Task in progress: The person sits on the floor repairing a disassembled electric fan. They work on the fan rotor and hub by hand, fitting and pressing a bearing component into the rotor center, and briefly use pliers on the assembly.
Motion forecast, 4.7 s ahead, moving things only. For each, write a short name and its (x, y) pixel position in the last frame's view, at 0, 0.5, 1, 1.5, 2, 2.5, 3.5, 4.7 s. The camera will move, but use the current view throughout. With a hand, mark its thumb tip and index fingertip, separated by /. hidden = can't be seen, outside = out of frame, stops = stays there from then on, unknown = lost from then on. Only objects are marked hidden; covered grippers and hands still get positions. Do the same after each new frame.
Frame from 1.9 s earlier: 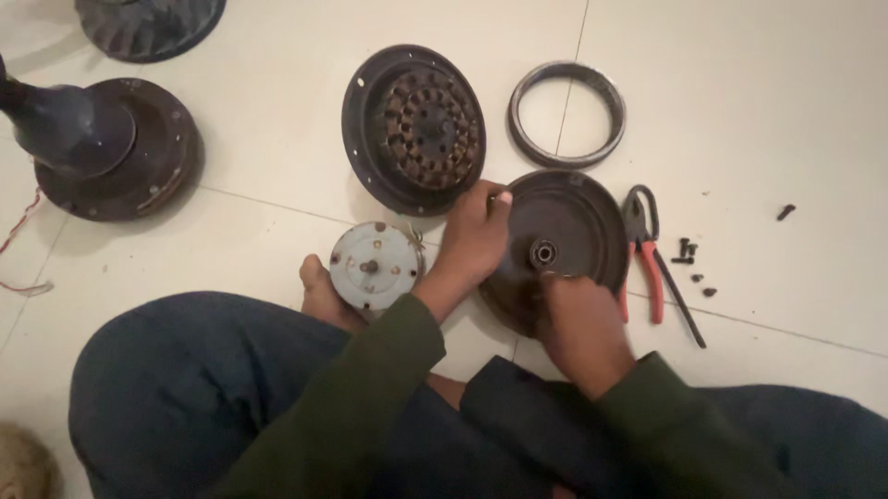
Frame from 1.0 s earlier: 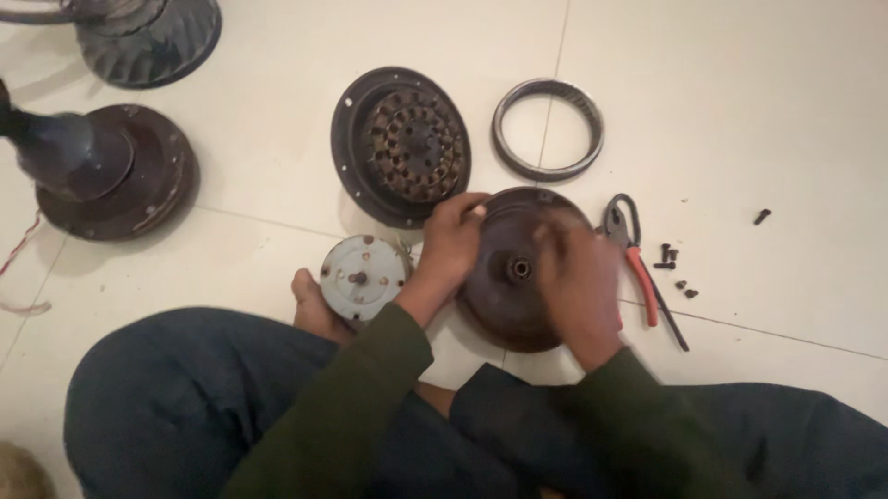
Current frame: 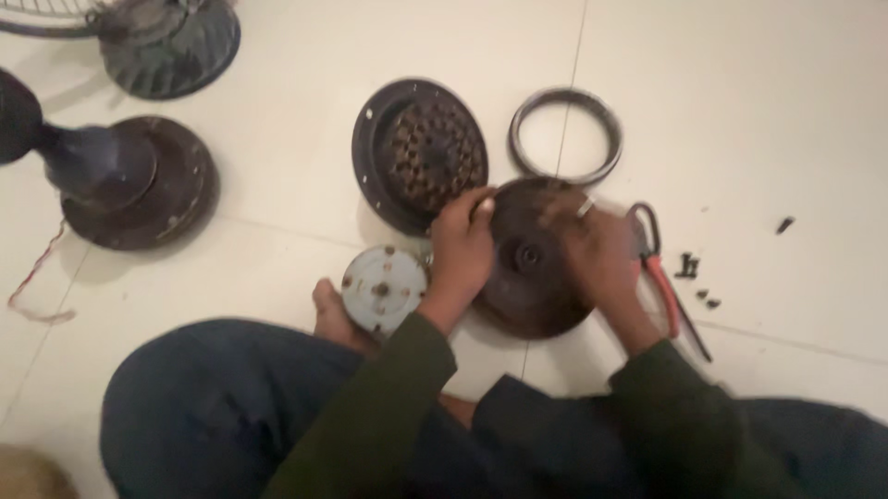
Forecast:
small brown piece of sandpaper: (562, 211) (502, 269) (531, 210) (549, 213) (559, 254) (552, 260) (524, 284) (553, 265)
right hand: (552, 223)/(538, 215) (528, 265)/(513, 252) (531, 259)/(514, 240) (542, 236)/(525, 220) (575, 272)/(551, 248) (554, 276)/(542, 269) (544, 290)/(541, 283) (556, 274)/(546, 266)

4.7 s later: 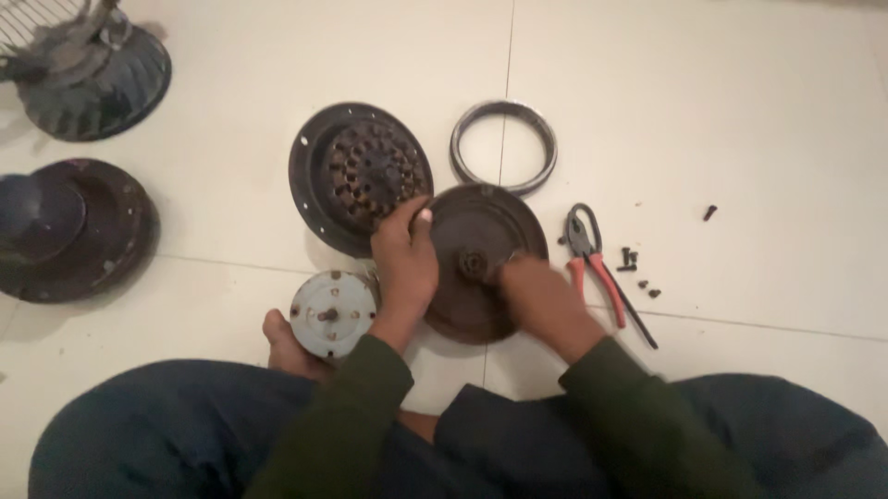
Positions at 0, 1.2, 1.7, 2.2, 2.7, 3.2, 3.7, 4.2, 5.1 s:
small brown piece of sandpaper: (499, 273) (445, 298) (472, 261) (524, 239) (455, 267) (496, 235) (525, 235) (509, 240) (462, 277)
right hand: (503, 281)/(493, 274) (470, 309)/(474, 304) (486, 282)/(489, 282) (509, 255)/(500, 240) (480, 269)/(473, 261) (493, 265)/(488, 241) (509, 254)/(508, 248) (507, 254)/(501, 245) (474, 292)/(477, 285)

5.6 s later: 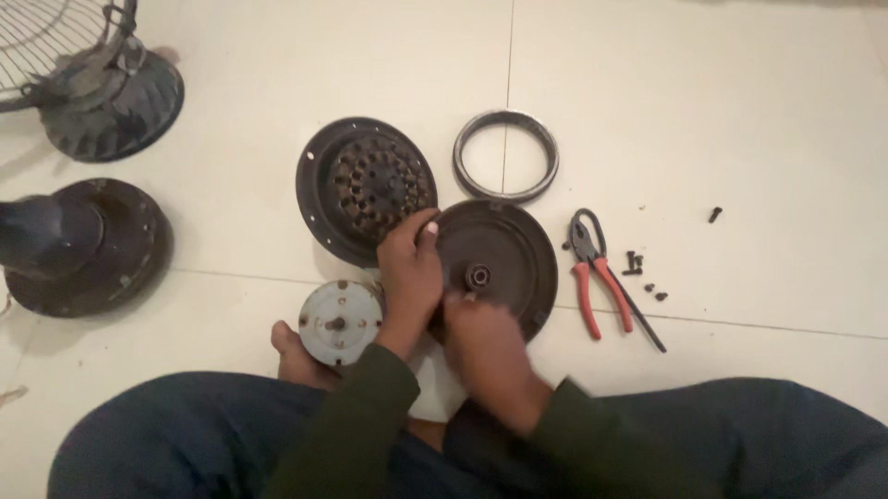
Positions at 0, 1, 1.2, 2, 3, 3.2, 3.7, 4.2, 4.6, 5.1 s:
dark round fan motor cover with center bearing: (484, 276) (493, 284) (493, 283) (489, 284) (490, 295) (494, 288) (499, 285) (501, 279) stops
small brown piece of sandpaper: (455, 301) (514, 288) (550, 268) (499, 328) (487, 344) (482, 338) (458, 327) (469, 324) (469, 320) (460, 306)
left hand: (432, 223)/(434, 210) (442, 226)/(444, 215) (447, 228)/(453, 214) (483, 328)/(467, 261) (492, 362)/(460, 275) (438, 332)/(426, 307) (437, 318)/(458, 322) (485, 349)/(507, 355) (477, 346)/(483, 331) (454, 324)/(471, 327)
right hand: (474, 309)/(472, 292) (526, 285)/(513, 291) (540, 287)/(538, 283) (522, 321)/(515, 318) (501, 357)/(473, 340) (503, 354)/(473, 337) (465, 343)/(442, 315) (480, 333)/(449, 306) (487, 322)/(459, 309) (477, 325)/(450, 306)

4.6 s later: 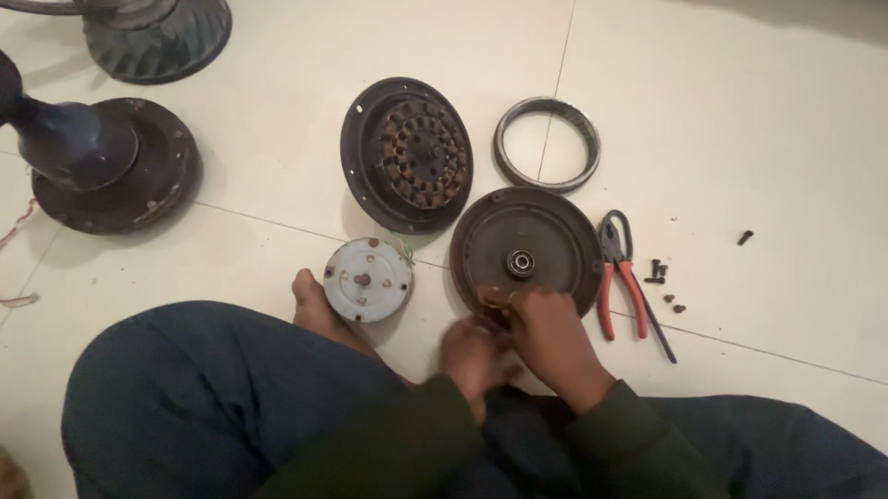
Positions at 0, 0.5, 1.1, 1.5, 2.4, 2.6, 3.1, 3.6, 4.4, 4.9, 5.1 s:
dark round fan motor cover with center bearing: (526, 262) (526, 261) (520, 259) (521, 259) (518, 260) (515, 259) (513, 264) (520, 270) (532, 273) (531, 281) (533, 282)
small brown piece of sandpaper: (493, 298) (485, 284) (504, 305) (498, 307) (492, 304) (477, 282) (485, 308) (491, 311) (495, 297) (492, 292) (495, 305)
left hand: (492, 326)/(500, 313) (471, 302)/(487, 308) (466, 298)/(483, 294) (460, 288)/(482, 288) (457, 273)/(457, 265) (464, 297)/(476, 302) (443, 285)/(461, 277) (443, 287)/(443, 279) (458, 275)/(468, 288) (458, 256)/(455, 257) (470, 229)/(473, 232)
right hand: (511, 303)/(484, 286) (500, 304)/(475, 282) (513, 310)/(494, 301) (512, 310)/(485, 297) (509, 315)/(491, 301) (503, 309)/(477, 289) (502, 321)/(471, 300) (508, 325)/(478, 307) (503, 318)/(497, 313) (507, 310)/(492, 292) (503, 318)/(493, 308)

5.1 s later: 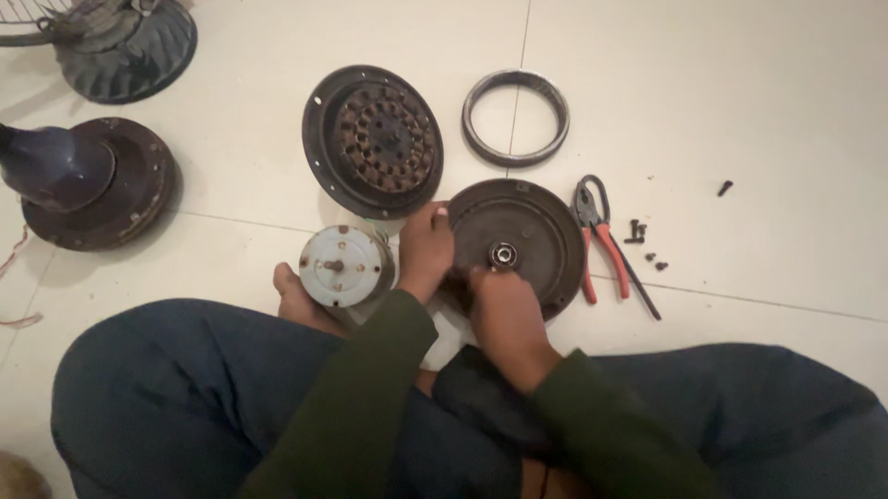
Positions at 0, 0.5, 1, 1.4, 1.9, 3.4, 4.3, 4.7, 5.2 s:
small brown piece of sandpaper: (470, 279) (467, 277) (468, 266) (468, 281) (467, 283) (468, 240) (471, 276) (471, 274) (468, 256)
left hand: (442, 207)/(446, 211) (452, 229)/(451, 223) (451, 219)/(452, 224) (458, 207)/(455, 214) (452, 214)/(450, 220) (451, 219)/(448, 231) (454, 204)/(460, 205) (451, 199)/(451, 196) (448, 206)/(448, 202)
right hand: (479, 290)/(469, 282) (463, 291)/(463, 283) (475, 286)/(470, 281) (477, 299)/(469, 292) (472, 293)/(467, 283) (480, 263)/(466, 250) (479, 271)/(462, 260) (476, 274)/(476, 269) (467, 254)/(461, 248)

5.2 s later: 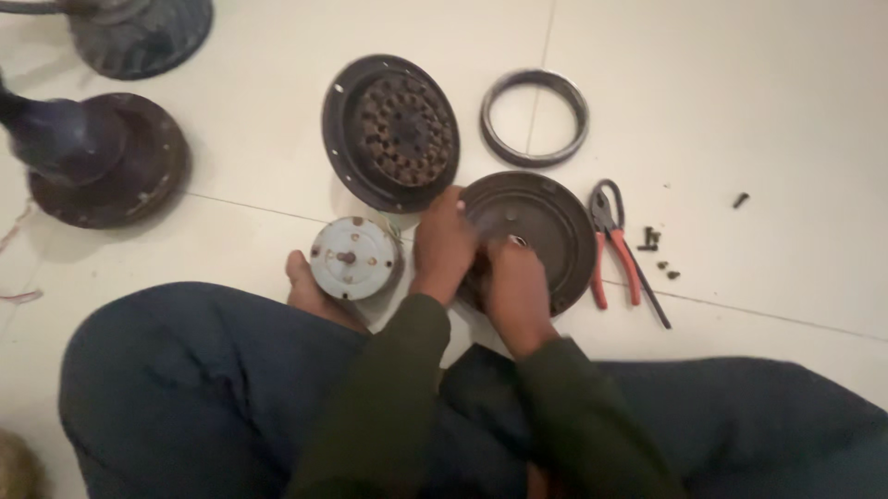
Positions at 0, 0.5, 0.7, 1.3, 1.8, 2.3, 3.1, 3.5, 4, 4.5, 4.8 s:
small brown piece of sandpaper: (483, 255) (475, 232) (486, 267) (485, 232) (486, 241) (491, 269) (487, 257) (493, 248) (492, 266) (498, 257) (481, 263)
left hand: (464, 203)/(464, 199) (459, 214)/(454, 216) (467, 194)/(465, 195) (469, 214)/(461, 215) (467, 207)/(463, 216) (480, 193)/(476, 192) (470, 198)/(456, 209) (481, 204)/(457, 212) (487, 184)/(468, 176) (478, 188)/(475, 185) (458, 182)/(460, 191)
right hand: (482, 253)/(476, 247) (491, 244)/(489, 245) (489, 257)/(487, 259) (491, 249)/(489, 252) (494, 257)/(487, 248) (488, 268)/(485, 260) (491, 266)/(491, 258) (487, 255)/(491, 251) (487, 261)/(490, 256) (486, 250)/(491, 249) (480, 257)/(485, 252)

